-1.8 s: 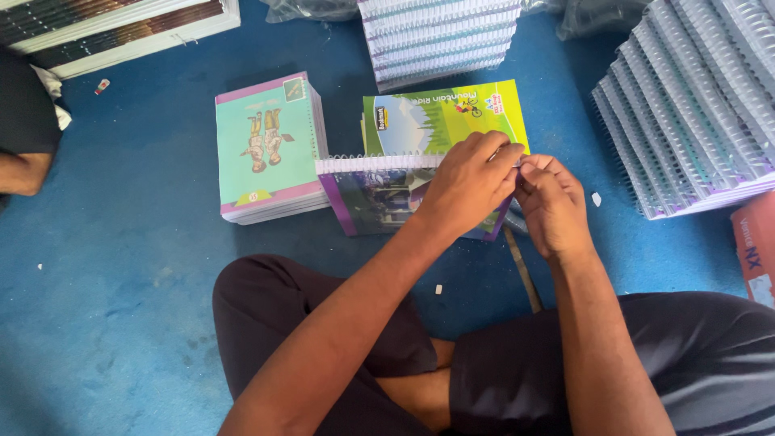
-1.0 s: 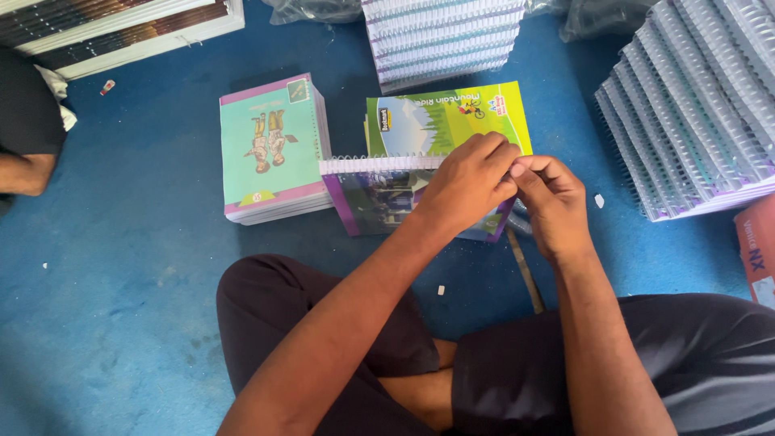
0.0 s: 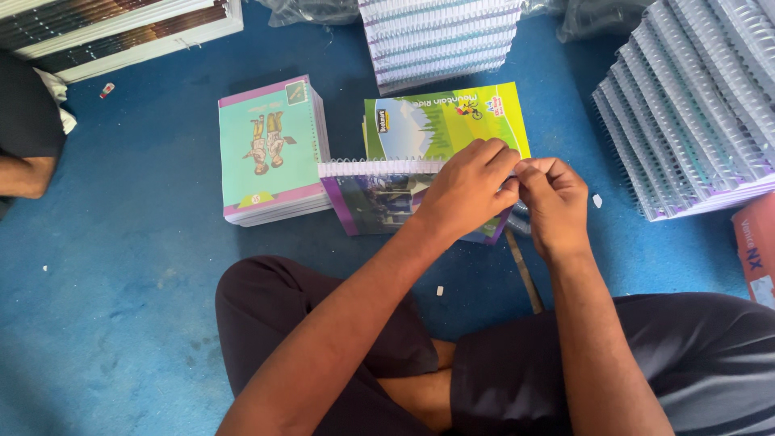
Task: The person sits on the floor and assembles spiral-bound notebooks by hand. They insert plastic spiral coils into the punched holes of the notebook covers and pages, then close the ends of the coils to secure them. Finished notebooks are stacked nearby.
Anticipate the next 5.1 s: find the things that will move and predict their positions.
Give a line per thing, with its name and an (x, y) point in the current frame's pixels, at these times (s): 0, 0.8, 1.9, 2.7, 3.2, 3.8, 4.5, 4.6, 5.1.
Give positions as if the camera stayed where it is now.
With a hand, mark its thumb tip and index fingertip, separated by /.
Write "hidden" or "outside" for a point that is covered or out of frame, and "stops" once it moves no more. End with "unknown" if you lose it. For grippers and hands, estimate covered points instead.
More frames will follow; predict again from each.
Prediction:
spiral notebook with purple house cover: (417, 197) (429, 197) (452, 199) (436, 203) (425, 187) (431, 140) (405, 111) (403, 110) (398, 114)
left hand: (514, 181)/(511, 164) (350, 199)/(311, 147) (389, 206)/(375, 183) (460, 184)/(474, 166) (434, 169)/(428, 143) (378, 121)/(373, 101) (348, 123)/(334, 94) (343, 121)/(329, 95) (354, 155)/(340, 135)
right hand: (524, 164)/(519, 171) (489, 197)/(499, 169) (502, 209)/(503, 187) (486, 211)/(490, 189) (495, 186)/(544, 169) (461, 182)/(477, 142) (449, 148)/(464, 111) (448, 150)/(463, 113) (445, 152)/(461, 123)

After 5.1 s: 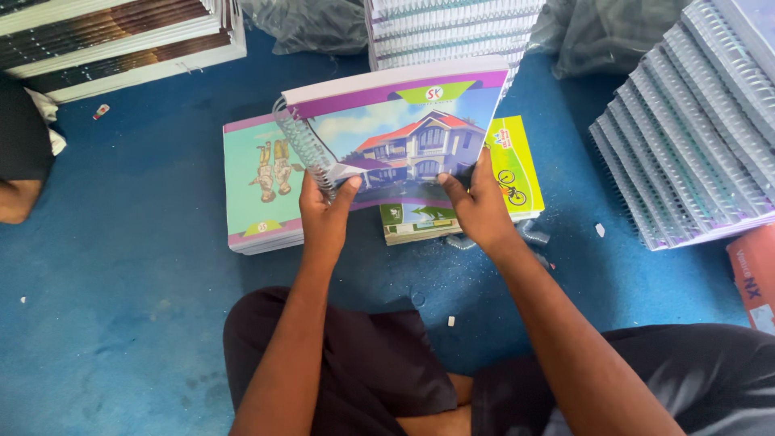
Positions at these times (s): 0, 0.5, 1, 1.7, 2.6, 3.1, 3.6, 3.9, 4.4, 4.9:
spiral notebook with purple house cover: (397, 140) (404, 134) (480, 124) (725, 60) outside outside outside outside (771, 84) outside
left hand: (354, 180)/(340, 159) (359, 173)/(348, 159) (422, 151)/(417, 149) (610, 80)/(592, 93) (697, 106)/(677, 112) (695, 115)/(674, 118) (689, 115)/(643, 114) (694, 117)/(626, 114) (694, 109)/(623, 115) (592, 123)/(562, 112)
right hand: (443, 178)/(458, 150) (451, 178)/(449, 158) (530, 162)/(523, 155) (764, 88)/(742, 85) outside outside outside outside outside outside

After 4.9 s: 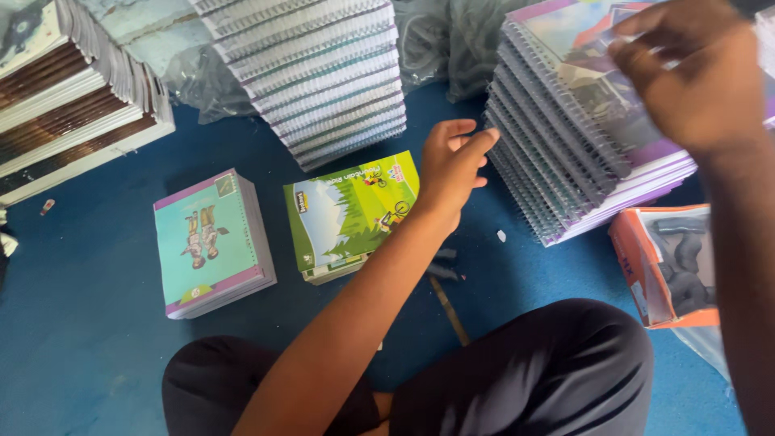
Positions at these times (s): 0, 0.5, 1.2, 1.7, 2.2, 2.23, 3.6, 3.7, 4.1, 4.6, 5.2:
left hand: (495, 134)/(474, 125) (400, 186)/(396, 179) (347, 258)/(344, 247) (333, 256)/(338, 244) (280, 279)/(279, 232) (280, 277)/(279, 231) (274, 260)/(262, 238) (275, 260)/(262, 239) (283, 262)/(270, 241) (292, 267)/(277, 243) (295, 268)/(282, 241)
right hand: (621, 50)/(626, 39) (492, 151)/(492, 141) (444, 229)/(439, 215) (442, 235)/(439, 218) (440, 235)/(439, 219) (440, 235)/(438, 219) (422, 225)/(414, 212) (387, 235)/(378, 226) (308, 232)/(308, 241) (315, 225)/(313, 238) (315, 213)/(314, 237)

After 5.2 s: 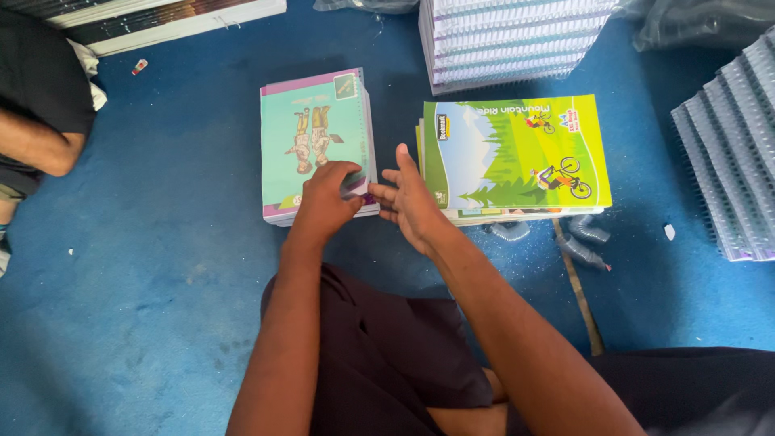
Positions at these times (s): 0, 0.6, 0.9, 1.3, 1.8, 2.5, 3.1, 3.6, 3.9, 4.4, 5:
unbound teal notebook with two children on cover: (312, 140) (315, 141) (316, 140) (319, 139) (321, 136) (315, 134) (369, 110) (469, 155) (494, 167) (484, 173) (497, 147)
left hand: (363, 201)/(357, 168) (360, 201)/(355, 163) (363, 197)/(353, 153) (359, 188)/(340, 158) (314, 171)/(347, 180) (317, 170)/(322, 168) (337, 175)/(337, 161) (396, 187)/(404, 171) (417, 179)/(423, 167) (407, 180)/(407, 170) (421, 153)/(414, 129)
right hand: (405, 148)/(386, 173) (411, 144)/(387, 172) (378, 159)/(376, 173) (370, 177)/(375, 175) (370, 164)/(372, 163) (371, 162)/(371, 158) (487, 143)/(462, 156) (618, 99)/(554, 136) (583, 158)/(566, 155) (560, 179)/(556, 170) (571, 164)/(568, 146)

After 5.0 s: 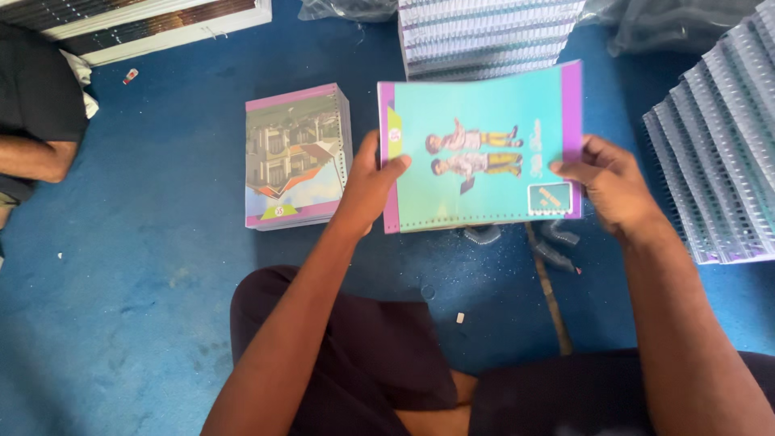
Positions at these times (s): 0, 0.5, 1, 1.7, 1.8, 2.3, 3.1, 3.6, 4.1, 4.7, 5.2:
unbound teal notebook with two children on cover: (480, 151) (504, 130) (502, 132) (501, 126) (495, 132) (493, 128) (493, 133) (497, 136) stops
left hand: (406, 158)/(401, 134) (414, 143)/(403, 113) (410, 138)/(399, 109) (407, 135)/(398, 118) (405, 141)/(395, 121) (412, 144)/(392, 112) (393, 90)/(386, 91) (402, 99)/(395, 98) (410, 96)/(410, 107) (412, 96)/(406, 98) (413, 92)/(410, 97)
right hand: (556, 168)/(553, 150) (571, 161)/(584, 127) (584, 151)/(592, 118) (566, 144)/(584, 109) (563, 149)/(577, 112) (571, 147)/(572, 116) (627, 100)/(608, 96) (603, 88)/(614, 73) (565, 106)/(587, 59) (550, 123)/(522, 93) (567, 110)/(576, 60)

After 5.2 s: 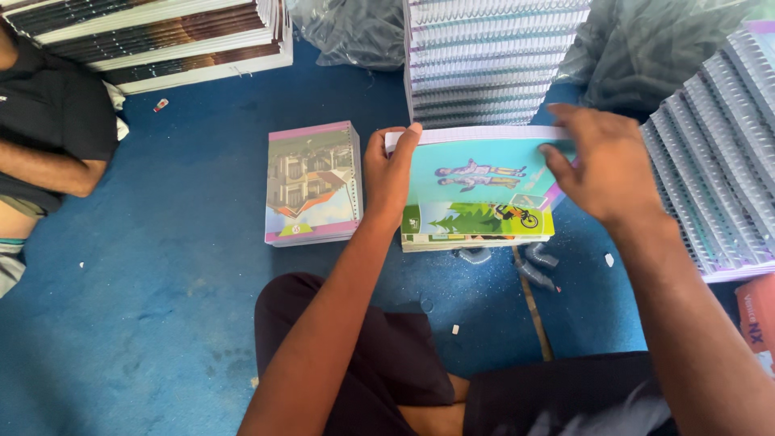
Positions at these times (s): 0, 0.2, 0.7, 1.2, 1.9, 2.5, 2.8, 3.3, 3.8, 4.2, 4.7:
unbound teal notebook with two children on cover: (488, 172) (489, 173) (490, 174) (488, 170) (492, 176) (494, 175) (496, 175) (504, 167) (507, 149) (514, 161) (506, 150)
left hand: (414, 129)/(410, 133) (396, 144)/(405, 136) (389, 183)/(394, 141) (414, 168)/(396, 141) (421, 174)/(404, 148) (423, 172)/(415, 153) (426, 171)/(418, 151) (424, 175)/(368, 153) (457, 160)/(452, 144) (460, 168)/(450, 152) (459, 156)/(447, 141)
right hand: (547, 150)/(553, 110) (573, 156)/(606, 111) (568, 158)/(583, 140) (554, 175)/(566, 146) (557, 189)/(558, 166) (546, 136)/(550, 93) (489, 168)/(487, 127) (516, 160)/(516, 135) (553, 153)/(545, 141) (543, 174)/(543, 156) (537, 158)/(542, 141)

